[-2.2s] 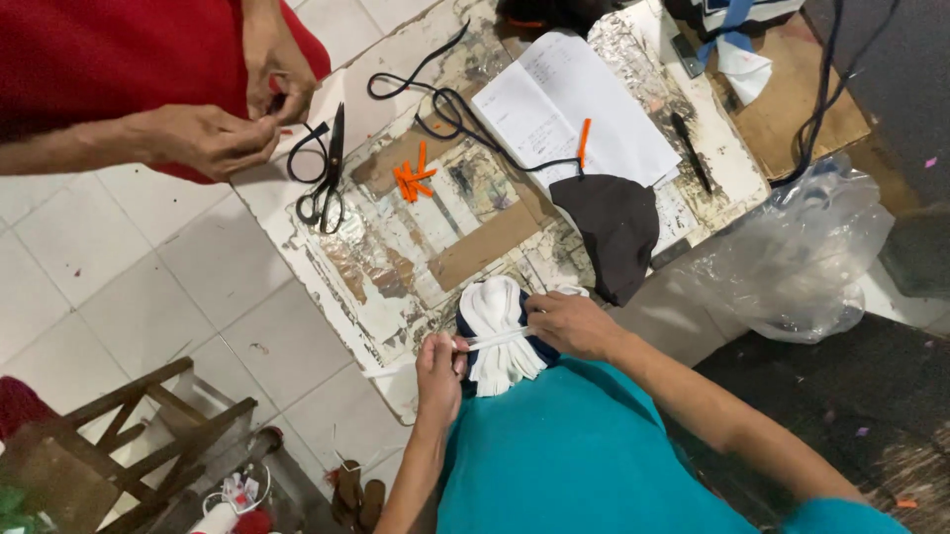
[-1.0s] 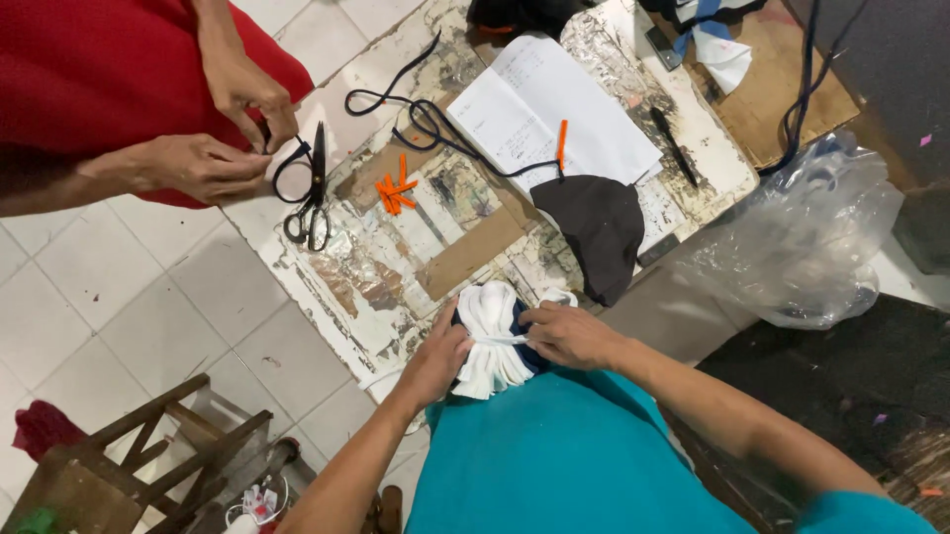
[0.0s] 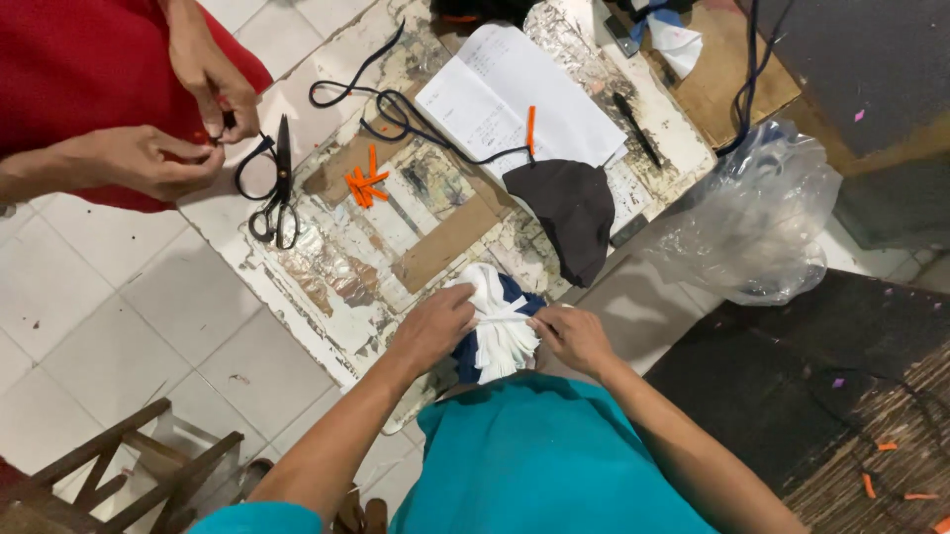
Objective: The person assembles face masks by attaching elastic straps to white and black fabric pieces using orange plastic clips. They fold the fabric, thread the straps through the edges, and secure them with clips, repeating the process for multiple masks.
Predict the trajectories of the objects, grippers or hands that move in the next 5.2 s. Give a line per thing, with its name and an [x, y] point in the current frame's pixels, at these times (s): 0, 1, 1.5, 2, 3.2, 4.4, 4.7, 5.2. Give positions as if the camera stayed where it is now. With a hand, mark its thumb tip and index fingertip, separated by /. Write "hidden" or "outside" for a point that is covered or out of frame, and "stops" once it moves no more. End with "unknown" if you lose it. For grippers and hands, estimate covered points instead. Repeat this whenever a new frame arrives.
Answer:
blue and white fabric bundle tied with a white strip: [496, 320] [501, 316] [481, 311] [448, 315] [442, 324] [457, 314] [454, 310] [451, 303]
left hand: [480, 321]/[464, 316] [463, 300]/[453, 307] [417, 324]/[432, 329] [392, 326]/[408, 336] [492, 341]/[489, 345] [489, 325]/[499, 327] [497, 339]/[491, 342] [477, 334]/[480, 317]
right hand: [528, 320]/[536, 328] [542, 311]/[547, 311] [529, 305]/[527, 314] [450, 303]/[487, 315] [466, 324]/[473, 320] [491, 331]/[493, 337] [494, 333]/[498, 340] [479, 362]/[487, 347]

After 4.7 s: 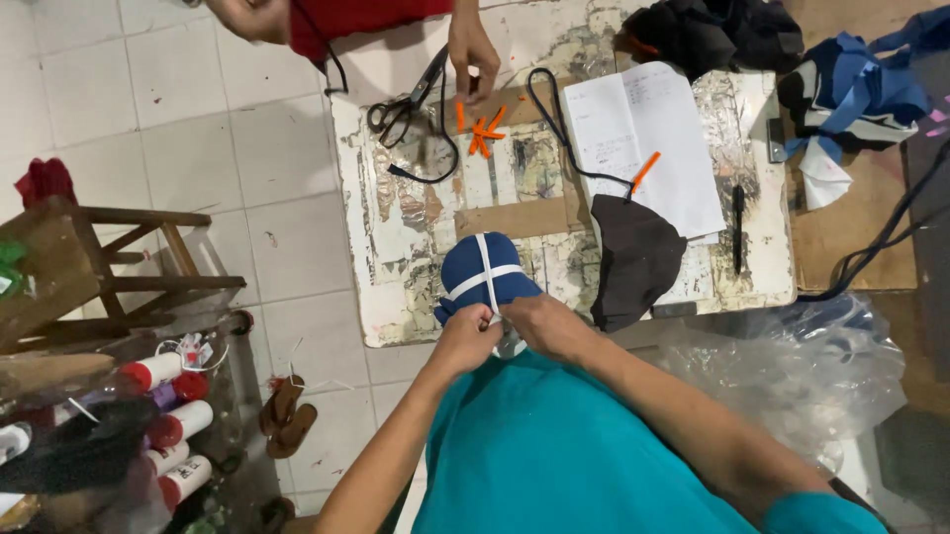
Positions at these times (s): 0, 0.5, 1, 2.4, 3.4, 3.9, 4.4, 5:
blue and white fabric bundle tied with a white strip: [485, 280] [489, 271] [484, 282] [476, 295] [483, 287] [467, 286] [474, 283] [478, 282]
left hand: [504, 327]/[497, 327] [495, 305]/[505, 296] [476, 311]/[480, 305] [443, 272]/[439, 292] [488, 306]/[488, 308] [482, 308]/[472, 315] [476, 309]/[478, 291] [476, 308]/[466, 305]
right hand: [508, 317]/[507, 326] [480, 333]/[493, 327] [491, 314]/[496, 333] [506, 321]/[513, 326] [503, 330]/[504, 334] [476, 281]/[479, 272] [478, 309]/[489, 305] [478, 309]/[483, 319]

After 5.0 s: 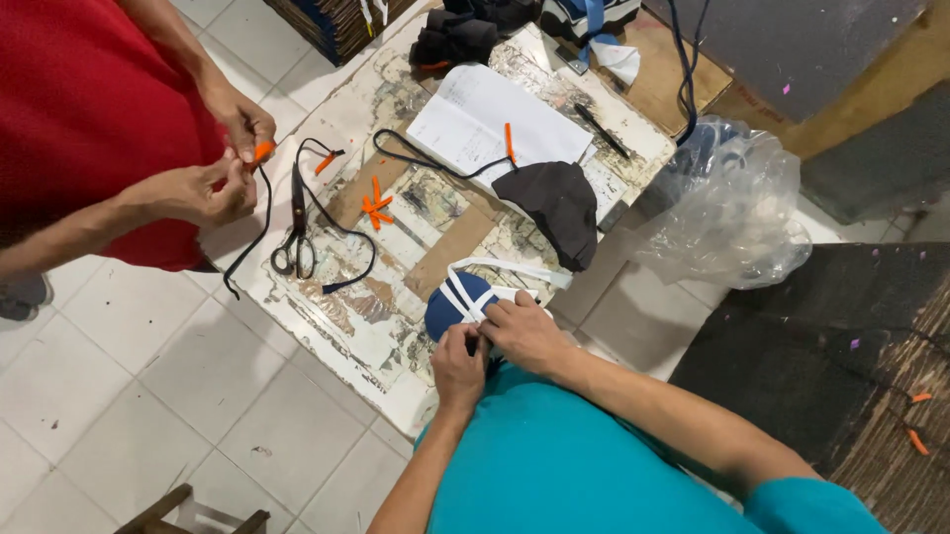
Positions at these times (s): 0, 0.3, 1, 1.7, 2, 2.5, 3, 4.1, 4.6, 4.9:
blue and white fabric bundle tied with a white strip: [466, 310] [468, 311] [473, 309] [495, 332] [654, 300] [811, 379] [715, 403] hidden hidden hidden
left hand: [481, 332]/[472, 335] [479, 333]/[476, 332] [470, 343]/[470, 350] [495, 344]/[448, 333] [697, 303]/[648, 268] [732, 286]/[732, 280] [710, 272]/[706, 252] [949, 130]/outside unknown
right hand: [484, 328]/[494, 333] [486, 333]/[492, 334] [498, 308]/[503, 307] [526, 320]/[512, 293] [712, 287]/[657, 273] [857, 384]/[827, 381] [677, 305]/[667, 304] [827, 253]/[806, 260] [767, 306]/[759, 307] [750, 269]/[740, 273]

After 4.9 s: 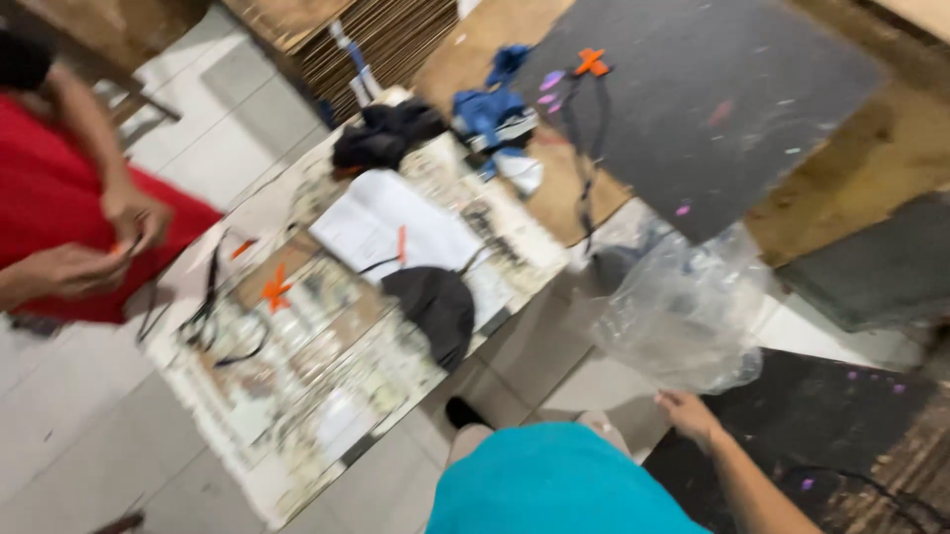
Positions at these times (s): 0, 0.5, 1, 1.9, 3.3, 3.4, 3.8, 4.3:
stack of black fabric pieces: [435, 310] [448, 315] [438, 313] [371, 390] [352, 390] [367, 381] [394, 374] [400, 343]
right hand: [653, 399]/[649, 400] [450, 310]/[482, 295] [450, 311]/[471, 305] [369, 384]/[352, 351] [378, 377]/[353, 367] [398, 381]/[382, 339] [399, 358]/[413, 352] [388, 341]/[404, 337]

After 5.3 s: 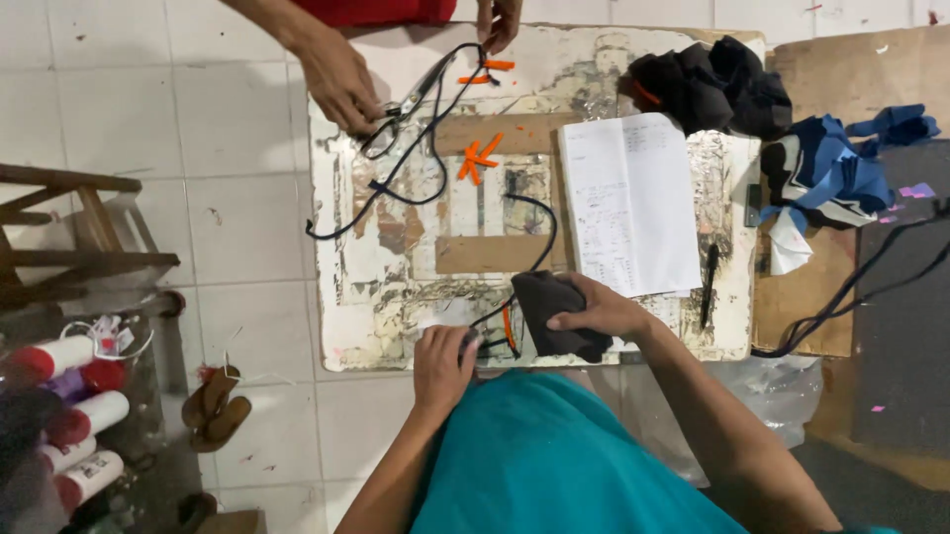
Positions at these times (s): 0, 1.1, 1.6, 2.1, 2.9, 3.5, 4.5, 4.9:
stack of black fabric pieces: [557, 314] [504, 309] [502, 312] [499, 318] [494, 322] [497, 331] stops
dark cord with an orange tag: [511, 298] [461, 327] [459, 336] [453, 323] [489, 340] [495, 344] [504, 354] [505, 362]
left hand: [478, 344]/[467, 334] [431, 343]/[436, 331] [425, 370]/[426, 350] [441, 353]/[446, 340] [491, 346]/[499, 336] [489, 355]/[498, 345] [498, 358]/[498, 359] [491, 340]/[505, 352]
right hand: [537, 329]/[540, 284] [479, 320]/[495, 287] [477, 317]/[497, 286] [481, 318]/[494, 293] [499, 302]/[497, 303] [526, 331]/[520, 325] [505, 334]/[522, 346] [502, 349]/[503, 359]

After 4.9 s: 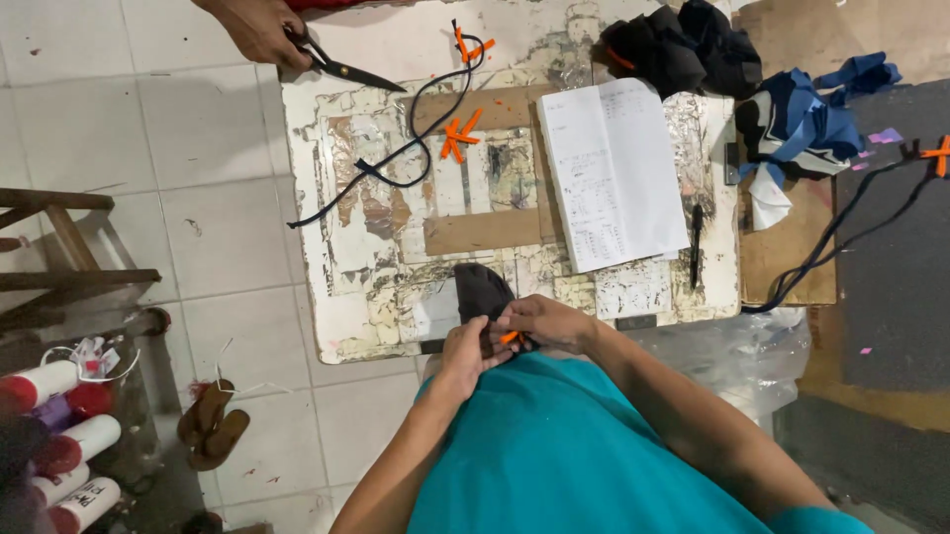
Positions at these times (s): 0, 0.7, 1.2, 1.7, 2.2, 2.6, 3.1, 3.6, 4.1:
dark cord with an orange tag: [503, 334] [492, 324] [479, 323] [482, 326] [492, 312] [486, 318] [475, 311] [466, 315] [500, 263]
left hand: [487, 316]/[502, 327] [496, 327]/[495, 319] [465, 324]/[468, 317] [444, 320]/[430, 301] [490, 335]/[487, 316] [490, 328]/[487, 324] [422, 323]/[430, 333] [410, 306]/[413, 314] [464, 286]/[450, 259]
right hand: [499, 322]/[500, 332] [498, 334]/[504, 336] [505, 334]/[498, 328] [489, 323]/[496, 322] [497, 316]/[499, 307] [488, 321]/[491, 315] [522, 305]/[526, 306] [502, 302]/[513, 304] [500, 311]/[509, 303]

